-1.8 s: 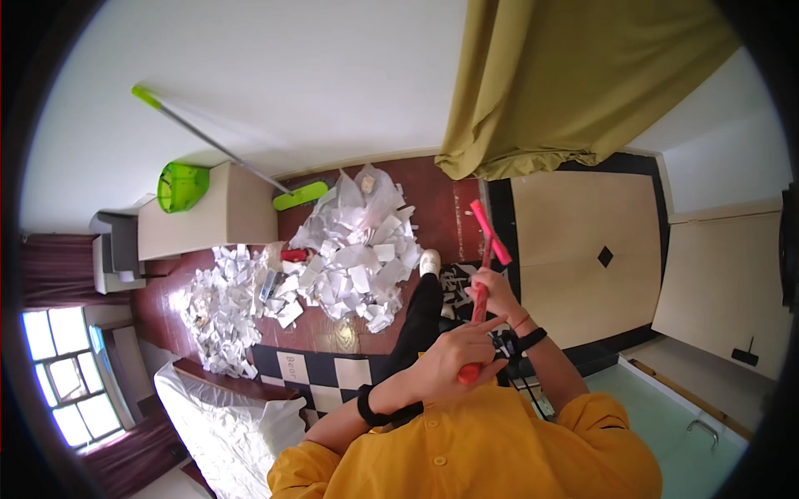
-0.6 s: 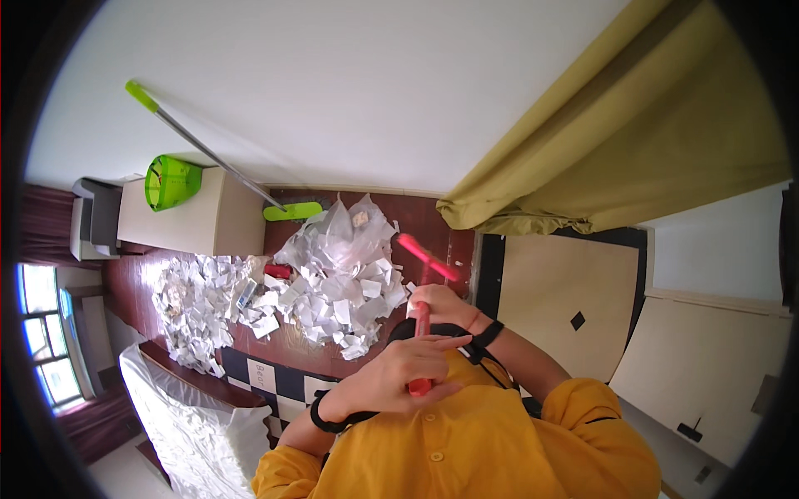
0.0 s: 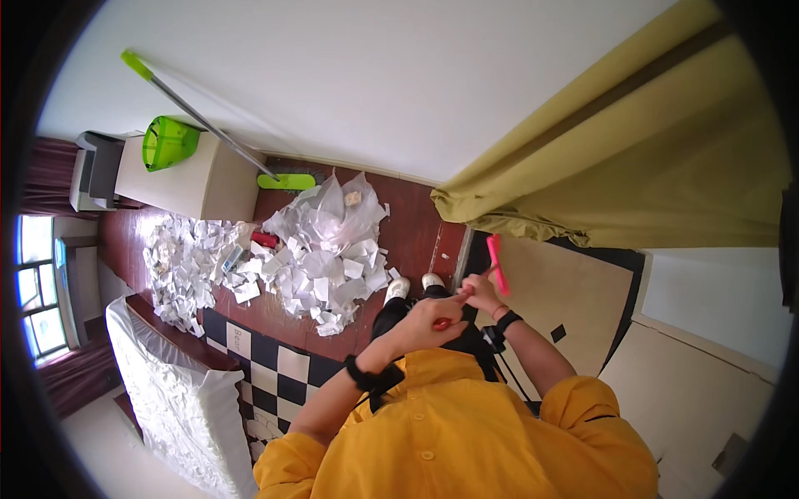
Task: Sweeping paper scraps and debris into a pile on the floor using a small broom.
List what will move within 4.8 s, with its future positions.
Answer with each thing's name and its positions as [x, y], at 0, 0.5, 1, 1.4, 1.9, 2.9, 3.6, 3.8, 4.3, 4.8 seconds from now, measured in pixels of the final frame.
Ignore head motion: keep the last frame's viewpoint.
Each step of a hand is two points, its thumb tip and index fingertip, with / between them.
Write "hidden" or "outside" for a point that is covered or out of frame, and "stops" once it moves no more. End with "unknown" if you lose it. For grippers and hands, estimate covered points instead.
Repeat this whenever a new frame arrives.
pink broom: [481, 279] [385, 268] [419, 276] [318, 311] [320, 351] [307, 410] [240, 342] [311, 288] [288, 268] [221, 281]
pile of white paper scraps: [318, 277] [318, 277] [318, 277] [296, 285] [269, 291] [269, 291] [269, 291] [269, 291] [269, 291] [253, 302]
translucent white plastic bag: [337, 215] [337, 215] [337, 215] [315, 222] [296, 231] [296, 231] [296, 231] [296, 231] [296, 231] [252, 248]
left hand: [462, 326]/[441, 325] [438, 370]/[415, 384] [397, 324]/[399, 341] [372, 349]/[360, 365] [359, 423]/[345, 435] [310, 432]/[311, 441] [263, 428]/[255, 437] [287, 357]/[278, 364] [261, 294]/[260, 305] [213, 323]/[206, 339]
right hand: [455, 291]/[465, 292] [373, 297]/[385, 292] [408, 292]/[420, 286] [331, 317]/[338, 311] [354, 359]/[360, 345] [346, 390]/[341, 382] [295, 344]/[296, 329] [350, 286]/[351, 277] [302, 279]/[310, 271] [242, 310]/[254, 301]

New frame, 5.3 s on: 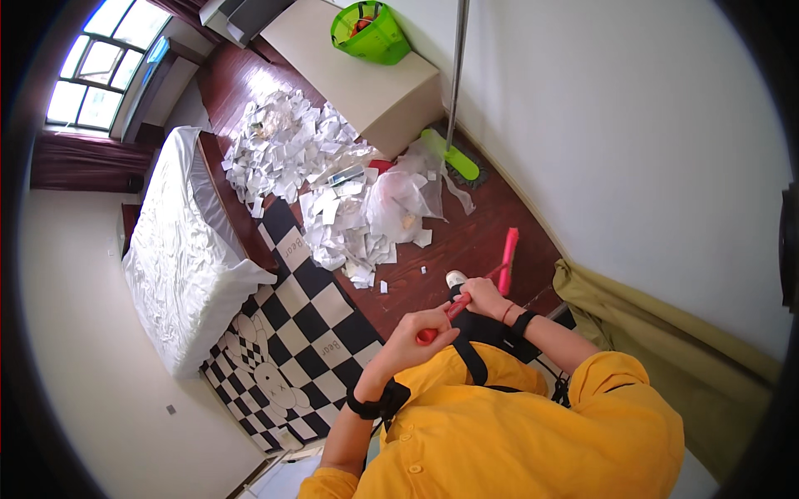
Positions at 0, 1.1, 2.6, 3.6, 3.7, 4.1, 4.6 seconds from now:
pink broom: [481, 284] [391, 376] [288, 313] [260, 271] [257, 254] [233, 269] [236, 233]
pile of white paper scraps: [341, 228] [341, 228] [295, 243] [256, 231] [252, 223] [221, 224] [219, 201]
left hand: [455, 328]/[438, 335] [355, 410]/[346, 419] [289, 350]/[286, 361] [257, 306]/[256, 313] [252, 283]/[251, 290] [219, 295]/[218, 310] [234, 257]/[229, 267]
right hand: [456, 299]/[467, 300] [409, 391]/[408, 385] [320, 314]/[324, 304] [295, 273]/[300, 265] [290, 254]/[293, 246] [269, 279]/[274, 271] [268, 244]/[271, 235]

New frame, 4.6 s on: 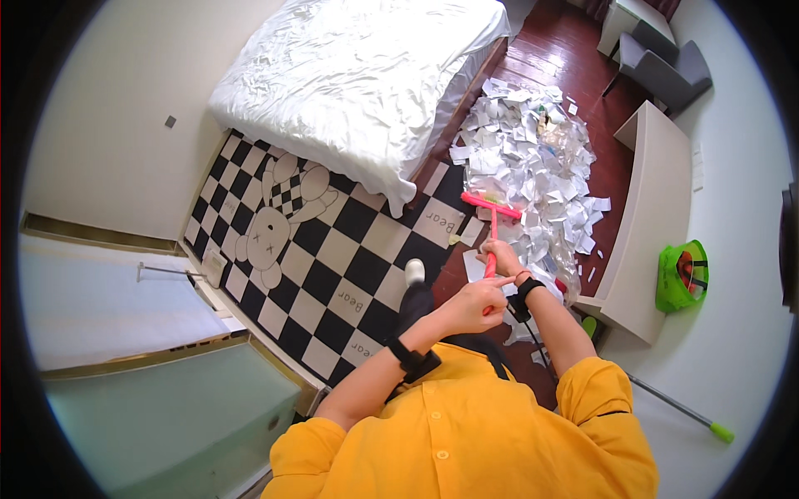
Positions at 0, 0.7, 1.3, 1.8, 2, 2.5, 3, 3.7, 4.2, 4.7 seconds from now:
pink broom: [493, 240] [469, 233] [468, 162] [447, 149] [455, 127] [492, 96] [478, 81] [522, 56] [530, 138] [492, 174]
pile of white paper scraps: [518, 187] [496, 140] [457, 82] [456, 74] [461, 67] [501, 60] [516, 41] [546, 43] [565, 46] [565, 46]
left hand: [499, 311]/[486, 311] [479, 276]/[458, 273] [459, 214]/[446, 210] [463, 148]/[442, 152] [494, 123]/[476, 125] [536, 94]/[527, 95] [506, 71]/[482, 65] [506, 55]/[489, 46] [511, 80]/[500, 71] [470, 103]/[475, 103]
right hand: [475, 257]/[485, 256] [463, 256]/[473, 261] [469, 199]/[480, 204] [454, 186]/[463, 186] [464, 153]/[469, 148] [500, 113]/[507, 106] [467, 121]/[478, 125] [500, 93]/[510, 96] [495, 175]/[507, 183] [450, 198]/[453, 203]

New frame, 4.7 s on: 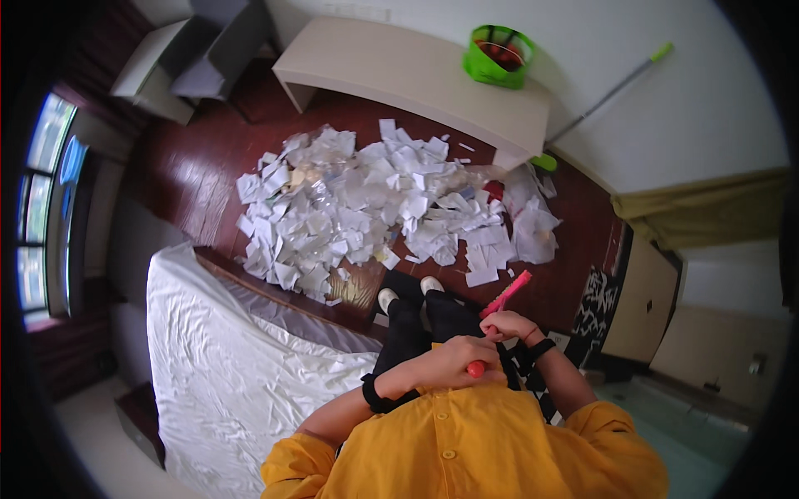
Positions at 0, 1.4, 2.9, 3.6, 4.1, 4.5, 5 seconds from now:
pink broom: [497, 317] [477, 282] [551, 312] [585, 296] [556, 230] [556, 203] [613, 208]
pile of white paper scraps: [375, 202] [404, 204] [367, 189] stops
translucent white plastic bag: [532, 225] [532, 225] [532, 225] [532, 225] [529, 203] [500, 183] [512, 202]
left hand: [499, 380]/[483, 372] [511, 382]/[487, 395] [590, 360]/[571, 357] [583, 331]/[576, 324] [571, 245]/[566, 246] [603, 243]/[595, 240] [641, 250]/[632, 241]
right hand: [489, 338]/[494, 335] [425, 310]/[436, 307] [527, 321]/[531, 319] [550, 292]/[560, 300] [522, 237]/[530, 244] [523, 233]/[533, 235] [580, 241]/[587, 237]

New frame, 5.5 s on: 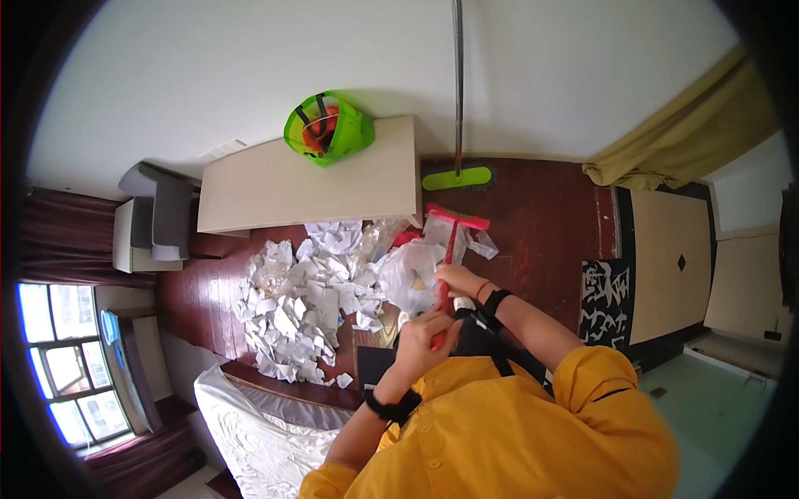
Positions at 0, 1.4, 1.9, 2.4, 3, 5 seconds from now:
pink broom: [447, 264] [367, 294] [441, 287] [357, 307] [476, 332] [343, 321]
pile of white paper scraps: [310, 289] [293, 295] [282, 303] [284, 306] [275, 318] [278, 308]
translucent white plastic bag: [409, 274] [344, 307] [337, 312] [334, 312] [329, 327] [317, 304]
left hand: [459, 324]/[452, 327] [383, 351]/[372, 369] [411, 348]/[399, 365] [341, 355]/[339, 380] [450, 377]/[438, 384] [334, 356]/[333, 372]
right hand: [434, 292]/[442, 287] [347, 326]/[364, 319] [426, 314]/[435, 310] [351, 334]/[357, 326] [474, 353]/[479, 343] [341, 335]/[354, 327]

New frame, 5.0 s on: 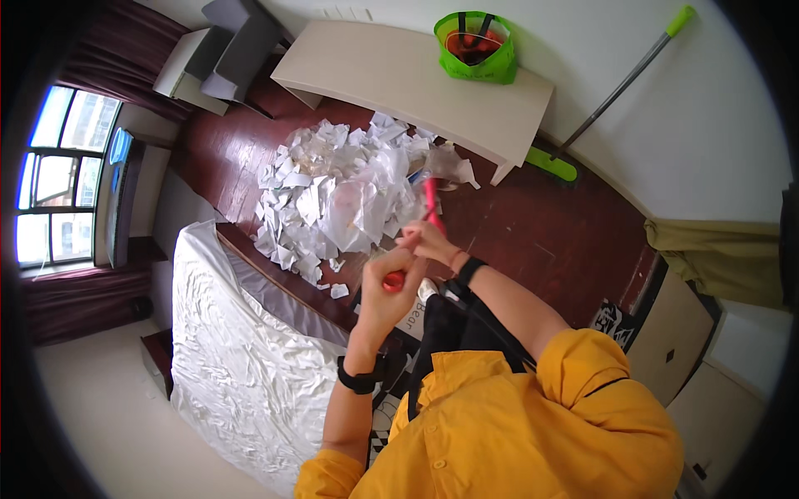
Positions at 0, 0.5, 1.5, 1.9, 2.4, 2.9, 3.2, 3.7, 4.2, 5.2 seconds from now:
pink broom: [422, 227] [445, 271] [461, 250] [473, 253] [587, 333] [589, 365] [622, 348] [625, 394] [678, 352] [702, 319]
pile of white paper scraps: [318, 187] [335, 179] stops
red wrapper: [457, 189] [457, 189] [442, 205] [435, 203] stops
left hand: [420, 258]/[407, 276] [432, 343]/[409, 353] [460, 281]/[446, 299] [488, 345]/[465, 351] [567, 368]/[560, 364] [595, 381]/[593, 373] [612, 406]/[617, 398] [623, 405]/[632, 396] [684, 385]/[689, 374] [714, 364]/[714, 357]
right hand: [395, 242]/[411, 241] [415, 294]/[430, 291] [432, 264]/[442, 263] [426, 280]/[440, 276] [544, 327]/[548, 328] [555, 340]/[558, 345] [587, 327]/[586, 336] [606, 369]/[600, 379] [651, 337]/[651, 345] [669, 321]/[672, 319]

